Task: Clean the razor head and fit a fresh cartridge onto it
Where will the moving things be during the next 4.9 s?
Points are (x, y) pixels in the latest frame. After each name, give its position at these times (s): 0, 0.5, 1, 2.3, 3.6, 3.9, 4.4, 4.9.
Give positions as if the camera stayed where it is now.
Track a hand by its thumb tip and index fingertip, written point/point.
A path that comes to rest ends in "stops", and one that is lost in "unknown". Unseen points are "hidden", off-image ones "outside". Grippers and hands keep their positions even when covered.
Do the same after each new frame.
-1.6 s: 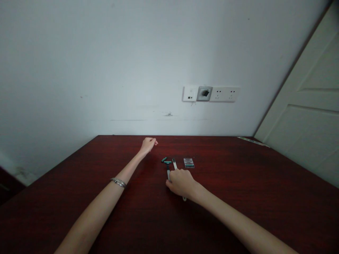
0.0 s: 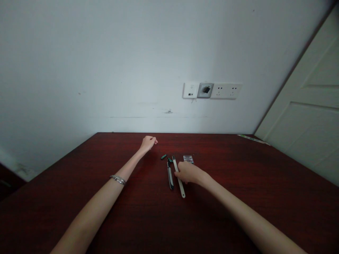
green razor cartridge: (164, 157) (164, 157) (164, 157) (164, 156) (180, 150) (180, 150) (182, 142) (181, 144)
left hand: (155, 139)/(158, 143) (155, 139)/(158, 143) (159, 142)/(159, 146) (161, 160)/(167, 155) (179, 155)/(184, 148) (178, 155)/(185, 148) (179, 143)/(178, 146) (178, 146)/(178, 149)
right hand: (177, 173)/(180, 179) (179, 173)/(181, 180) (179, 175)/(182, 180) (194, 156)/(203, 161) (181, 148)/(181, 151) (181, 149)/(181, 151) (184, 142)/(184, 142) (183, 144)/(183, 142)

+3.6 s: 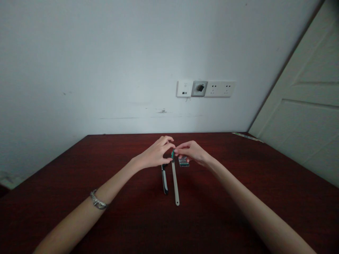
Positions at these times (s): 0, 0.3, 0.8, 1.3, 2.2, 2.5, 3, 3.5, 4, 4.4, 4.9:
green razor cartridge: (173, 154) (173, 154) (175, 145) (174, 147) (180, 151) (185, 159) (184, 161) stops
left hand: (172, 159)/(177, 151) (172, 159)/(178, 151) (172, 146)/(172, 149) (171, 149)/(171, 152) (164, 146)/(164, 149) (156, 147)/(156, 149) (155, 148)/(155, 151) (156, 147)/(156, 151) (156, 149)/(156, 152) (158, 153)/(158, 155) (168, 173)/(162, 174)
right hand: (174, 151)/(175, 154) (174, 152)/(175, 154) (178, 144)/(177, 144) (177, 146)/(177, 144) (184, 153)/(184, 153) (189, 160)/(189, 160) (187, 162)/(187, 162) (187, 162)/(186, 162) (188, 158)/(188, 160) (188, 156)/(187, 157) (184, 161)/(183, 163)

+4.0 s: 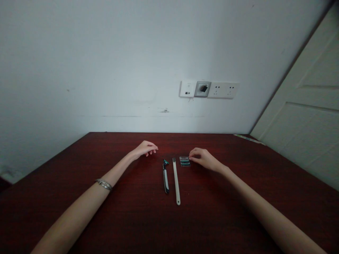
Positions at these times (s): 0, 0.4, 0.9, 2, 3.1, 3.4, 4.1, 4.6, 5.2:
black and silver razor: (166, 176) (166, 176) (166, 178) (179, 155) (222, 163) (222, 164) (225, 168) (232, 173) (232, 173)
long white cleaning brush: (176, 181) (176, 181) (176, 181) (176, 181) (176, 181) (176, 181) (176, 182) (181, 174) (193, 162)
left hand: (158, 148)/(158, 151) (160, 152)/(160, 153) (170, 172)/(163, 173) (179, 150)/(175, 156) (172, 161)/(167, 166) (174, 168)/(169, 172) (178, 173)/(174, 171) (182, 162)/(178, 159) (191, 154)/(188, 154)
right hand: (190, 158)/(190, 159) (190, 155)/(189, 157) (186, 160)/(185, 163) (178, 165)/(187, 173) (221, 167)/(227, 174) (220, 168)/(227, 175) (222, 169)/(230, 176) (196, 179)/(206, 187) (193, 174)/(198, 177)

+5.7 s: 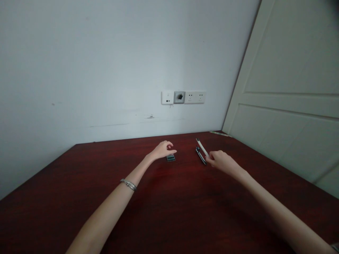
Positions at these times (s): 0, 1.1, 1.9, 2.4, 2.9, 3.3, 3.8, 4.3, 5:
long white cleaning brush: (204, 151) (212, 159) (209, 159) stops
green razor cartridge: (171, 158) (171, 157) (196, 165) (214, 154) stops
clear plastic cartridge tray: (171, 158) (171, 157) (196, 164) (214, 153) stops
left hand: (176, 152)/(173, 147) (171, 162)/(169, 156) (197, 173)/(195, 162) (181, 159)/(179, 153) (178, 160)/(176, 156) (175, 160)/(174, 156) (155, 155)/(153, 149) (148, 156)/(147, 152) (148, 156)/(147, 152)
right hand: (206, 157)/(211, 163) (212, 160)/(219, 165) (199, 173)/(196, 164) (218, 159)/(212, 152) (219, 159)/(213, 152) (220, 159)/(214, 149) (193, 147)/(189, 138) (166, 162)/(165, 155) (170, 160)/(167, 156)

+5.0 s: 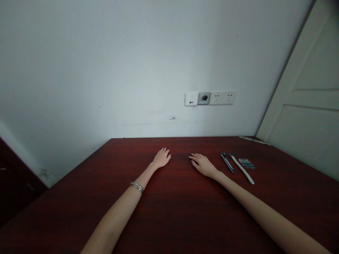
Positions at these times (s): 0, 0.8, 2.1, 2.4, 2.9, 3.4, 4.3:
black and silver razor: (228, 162) (228, 162) (210, 153) (205, 155) (201, 155) (180, 156) (172, 160)
long white cleaning brush: (242, 169) (242, 169) (242, 169) (242, 169) (242, 169) (242, 169) (217, 166)
left hand: (170, 155)/(169, 150) (171, 154)/(170, 151) (206, 151)/(203, 157) (208, 151)/(204, 157) (202, 151)/(200, 154) (181, 153)/(180, 155) (174, 159)/(172, 160)
right hand: (192, 161)/(189, 157) (228, 159)/(232, 164) (210, 156)/(214, 156) (206, 157)/(210, 157) (209, 151)/(216, 153) (238, 165)/(247, 170) (214, 164)/(224, 173)

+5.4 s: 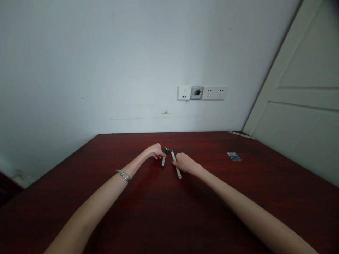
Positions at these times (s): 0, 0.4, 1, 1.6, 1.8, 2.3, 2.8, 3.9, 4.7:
clear plastic cartridge tray: (234, 157) (234, 157) (234, 157) (234, 157) (234, 157) (234, 154) (227, 153) (181, 157) (182, 156)
left hand: (168, 158)/(162, 158) (168, 158)/(162, 159) (168, 157)/(163, 160) (158, 137)/(156, 142) (150, 135)/(151, 140) (142, 137)/(149, 141) (144, 139)/(150, 143) stops
right hand: (174, 163)/(176, 164) (173, 163)/(177, 168) (172, 162)/(177, 167) (203, 148)/(206, 153) (227, 144)/(232, 144) (228, 153)/(236, 148) (222, 151)/(229, 148) (178, 153)/(182, 147) (197, 148)/(197, 148)

